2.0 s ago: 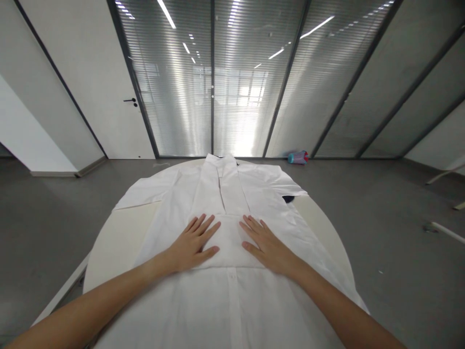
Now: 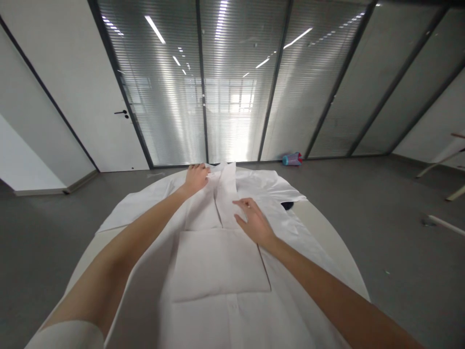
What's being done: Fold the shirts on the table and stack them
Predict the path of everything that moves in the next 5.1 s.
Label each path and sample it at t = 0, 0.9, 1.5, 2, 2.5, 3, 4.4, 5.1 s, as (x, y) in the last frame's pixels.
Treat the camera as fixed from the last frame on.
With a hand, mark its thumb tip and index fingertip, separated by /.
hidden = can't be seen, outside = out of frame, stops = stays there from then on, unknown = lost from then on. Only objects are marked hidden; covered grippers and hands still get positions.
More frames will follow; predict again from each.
white shirt (folded into a rectangle): (221, 240) (222, 245) (222, 250) stops
left hand: (205, 177)/(208, 174) (198, 208)/(205, 200) (212, 213)/(207, 205) (214, 215)/(211, 206) (206, 218)/(208, 205) (201, 218)/(201, 211) (198, 228)/(209, 216) (208, 218)/(206, 219)
right hand: (238, 213)/(231, 201) (234, 203)/(232, 198) (232, 207)/(229, 204) (231, 212)/(228, 208) (225, 216)/(229, 212) (226, 214)/(230, 211) (234, 226)/(226, 216) (221, 218)/(226, 218)

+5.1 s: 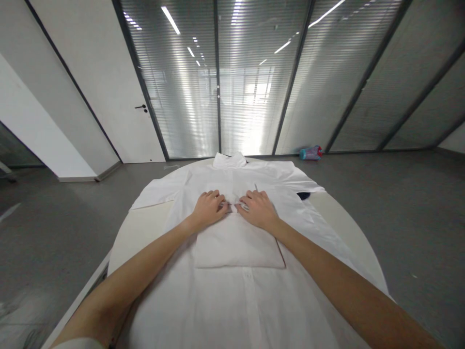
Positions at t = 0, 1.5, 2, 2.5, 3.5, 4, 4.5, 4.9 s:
white shirt (folded into a rectangle): (238, 233) (236, 221) (235, 221) (236, 220) (241, 236) stops
left hand: (225, 202)/(223, 204) (215, 187)/(213, 180) (214, 209)/(213, 184) (215, 216)/(218, 193) (207, 219)/(216, 199) (202, 222)/(224, 213) (207, 221)/(224, 220) (209, 223)/(225, 221)
right hand: (237, 203)/(242, 204) (246, 186)/(252, 174) (251, 210)/(255, 187) (252, 213)/(254, 189) (262, 212)/(255, 211) (262, 219)/(252, 214) (265, 225)/(249, 207) (261, 219)/(247, 209)

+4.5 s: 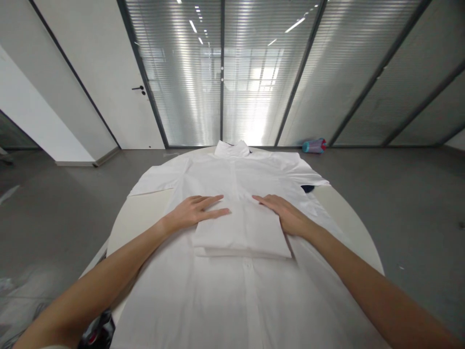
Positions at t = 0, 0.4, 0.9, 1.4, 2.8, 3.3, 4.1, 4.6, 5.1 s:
left hand: (208, 211)/(226, 210) (210, 213)/(227, 212) (194, 233)/(226, 224) (220, 250)/(229, 236) (232, 251)/(228, 208) (239, 254)/(238, 209) unknown
right hand: (267, 217)/(252, 198) (264, 210)/(249, 200) (265, 209)/(249, 203) (264, 206)/(247, 201) (245, 225)/(248, 202) (237, 227)/(238, 205) (242, 221)/(244, 201) (248, 216)/(252, 200) (247, 218)/(240, 201)

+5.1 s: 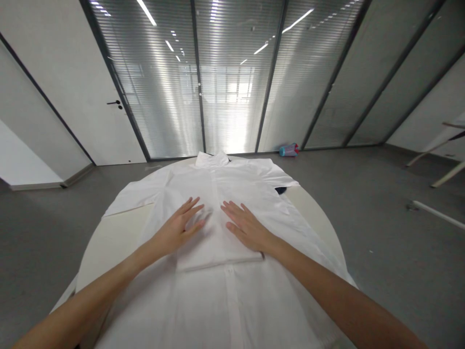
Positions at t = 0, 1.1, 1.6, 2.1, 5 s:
white shirt (folded into a rectangle): (217, 238) (219, 242) (242, 221) (327, 202) (313, 211)
left hand: (202, 222)/(204, 206) (169, 240)/(173, 221) unknown
right hand: (225, 224)/(219, 208) (213, 224)/(217, 219) (246, 203)/(245, 197) (332, 188)/(330, 196) (295, 197)/(299, 191)

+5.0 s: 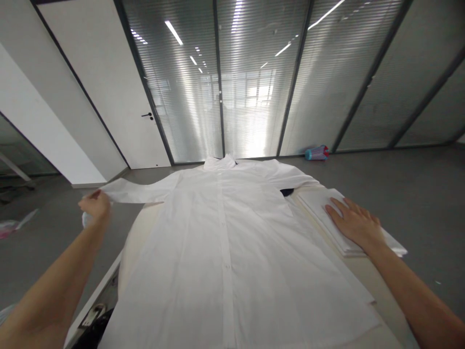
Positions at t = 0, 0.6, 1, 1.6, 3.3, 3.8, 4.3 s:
right hand: (328, 205)/(331, 199) (293, 205)/(289, 200) (228, 194)/(224, 187) (263, 179)/(262, 185) (291, 225)/(290, 228) (300, 236)/(296, 237) (258, 224)/(257, 209)

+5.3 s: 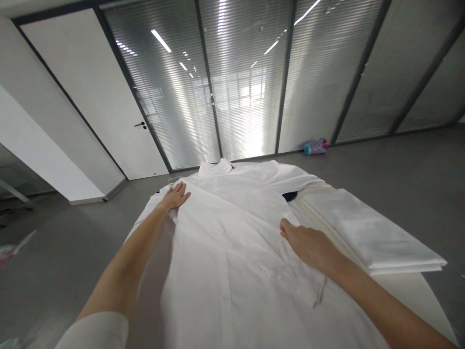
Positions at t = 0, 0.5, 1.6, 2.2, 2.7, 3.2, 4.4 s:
left hand: (188, 194)/(186, 185) (196, 187)/(191, 181) (212, 191)/(214, 188) (214, 201)/(211, 189) (197, 203)/(194, 195) (196, 203)/(193, 196) (166, 217)/(184, 220)
right hand: (284, 231)/(285, 235) (283, 233)/(286, 238) (294, 212)/(289, 213) (253, 255)/(255, 227) (329, 176)/(322, 174) (316, 176)/(316, 176) (234, 233)/(232, 226)

